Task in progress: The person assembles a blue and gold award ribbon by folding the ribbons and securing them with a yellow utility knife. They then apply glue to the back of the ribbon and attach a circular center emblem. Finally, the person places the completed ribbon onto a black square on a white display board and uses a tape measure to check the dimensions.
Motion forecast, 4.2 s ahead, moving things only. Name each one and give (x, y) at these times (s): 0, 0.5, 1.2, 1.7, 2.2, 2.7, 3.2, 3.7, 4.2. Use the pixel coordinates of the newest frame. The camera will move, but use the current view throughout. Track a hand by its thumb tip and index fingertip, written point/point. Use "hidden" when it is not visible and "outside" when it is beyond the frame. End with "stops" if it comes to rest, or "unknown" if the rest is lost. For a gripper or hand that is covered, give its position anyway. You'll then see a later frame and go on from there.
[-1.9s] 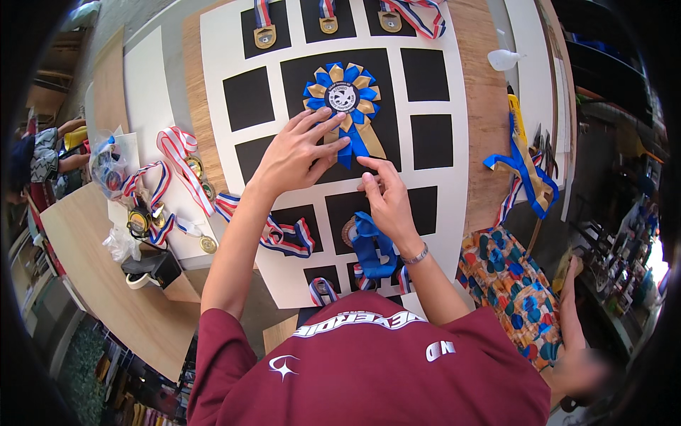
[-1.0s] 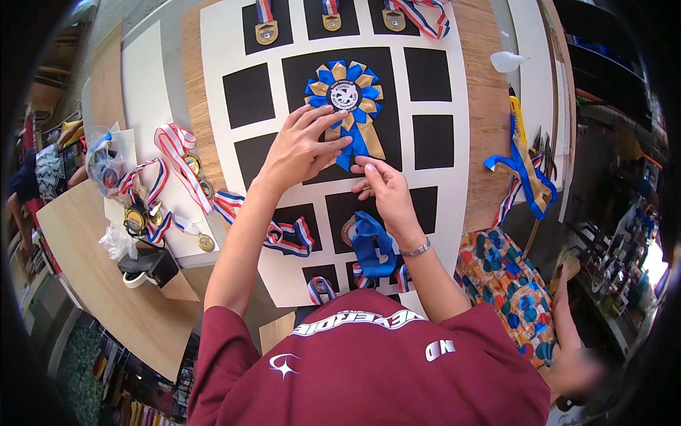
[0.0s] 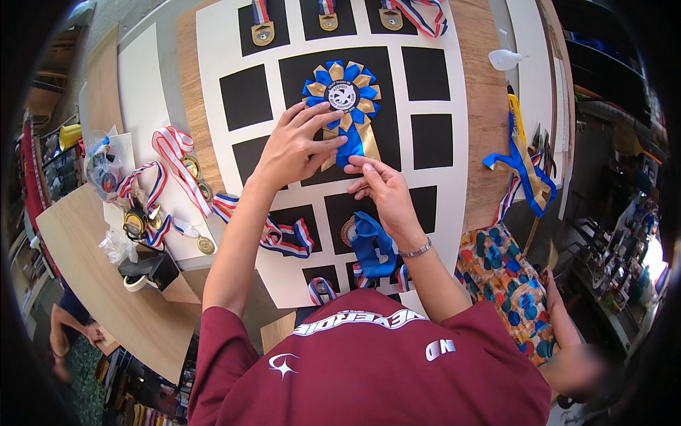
left hand: (330, 151)/(344, 142) (311, 107)/(301, 101) (308, 101)/(303, 103) (309, 97)/(301, 100) (318, 89)/(310, 94) (318, 88)/(310, 93) (318, 87)/(311, 93) (345, 98)/(305, 65) (347, 94)/(290, 54)
right hand: (366, 163)/(350, 158) (382, 115)/(387, 110) (373, 109)/(380, 113) (373, 108)/(381, 111) (368, 95)/(377, 99) stops

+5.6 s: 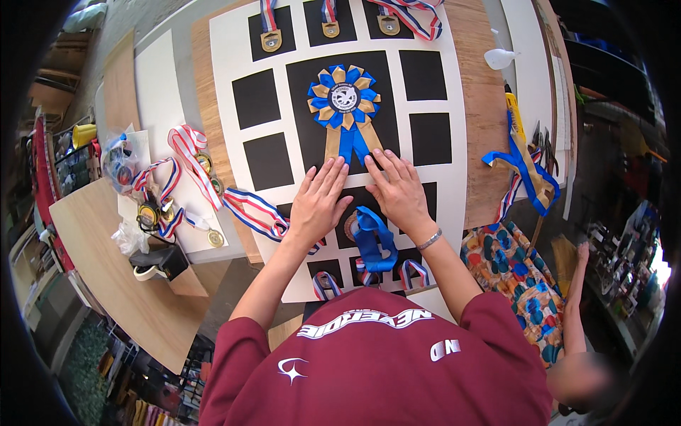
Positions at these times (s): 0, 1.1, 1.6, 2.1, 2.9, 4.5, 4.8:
left hand: (349, 198)/(346, 165) (359, 193)/(346, 163) (358, 193)/(345, 164) (350, 207)/(329, 178) (356, 177)/(346, 144) (359, 200)/(345, 166) (359, 202)/(346, 167)
right hand: (369, 185)/(368, 158) (362, 187)/(366, 158) (362, 186)/(365, 159) (378, 201)/(382, 177) (363, 170)/(363, 145) (361, 179)/(360, 153) (365, 186)/(362, 160)

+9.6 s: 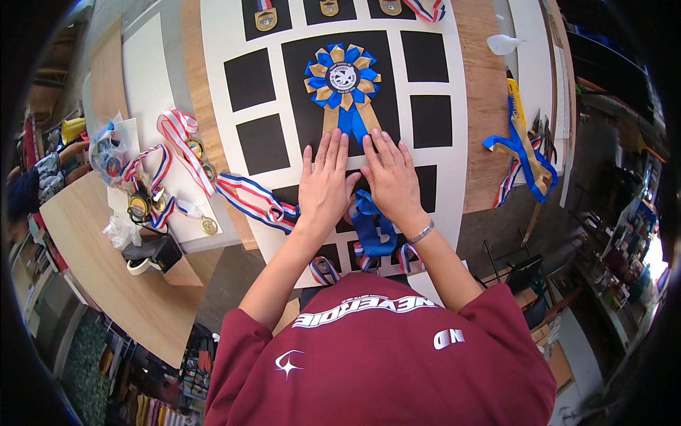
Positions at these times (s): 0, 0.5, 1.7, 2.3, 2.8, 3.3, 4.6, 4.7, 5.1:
left hand: (356, 172)/(344, 135) (333, 225)/(320, 198) (424, 424)/outside outside (302, 192)/(312, 171) (300, 130)/(344, 135) (307, 149)/(334, 145) (308, 149)/(334, 143) (321, 153)/(340, 142)
right hand: (363, 167)/(367, 138) (404, 217)/(407, 200) (427, 257)/(427, 261) (418, 267)/(417, 269) (424, 263)/(426, 261) (362, 155)/(346, 133) unknown

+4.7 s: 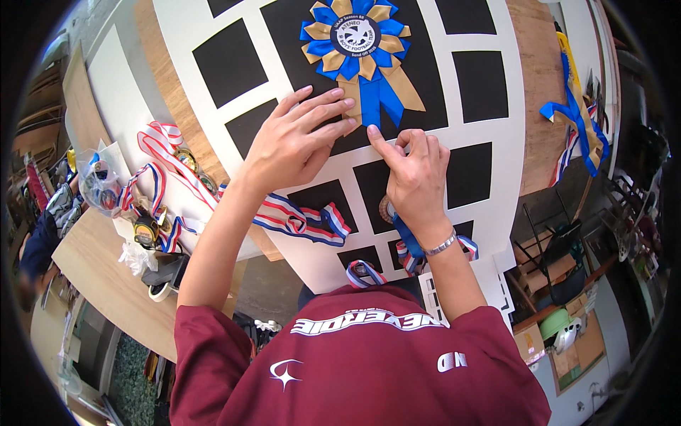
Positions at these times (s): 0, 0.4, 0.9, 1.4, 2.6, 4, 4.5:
left hand: (324, 136)/(357, 123) (342, 138)/(365, 121) (344, 147)/(366, 123) (325, 126)/(360, 119) (333, 143)/(357, 128) (298, 234)/(286, 224) (164, 227)/(137, 223)
right hand: (397, 156)/(372, 130) (395, 157)/(372, 130) (393, 141)/(392, 126) (399, 144)/(396, 133) (394, 151)/(374, 126) (569, 118)/(567, 108) (529, 112)/(524, 100)

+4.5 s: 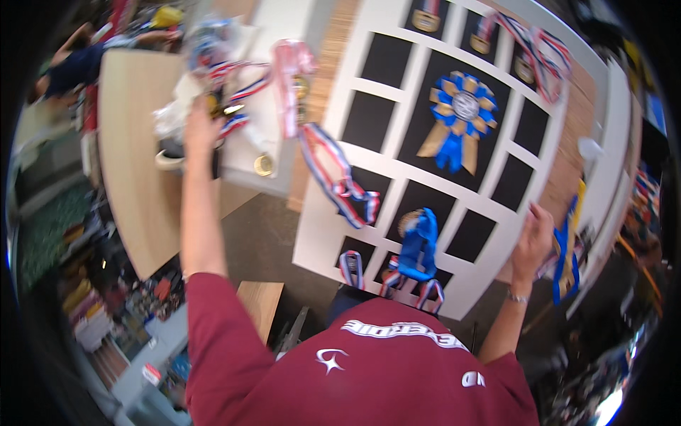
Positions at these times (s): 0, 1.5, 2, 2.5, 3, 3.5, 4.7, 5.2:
black and yellow tape measure: (213, 105) (437, 234) (505, 201) (500, 200) stops
left hand: (219, 117)/(203, 94) (425, 241)/(417, 226) (317, 124)/(311, 121) (443, 135)/(465, 127) (436, 150)/(462, 138) (435, 149)/(460, 137) (430, 150)/(457, 138) (428, 153)/(451, 147)
right hand: (532, 216)/(533, 208) (413, 248)/(432, 221) (496, 199)/(501, 205) (494, 193)/(499, 199) stops

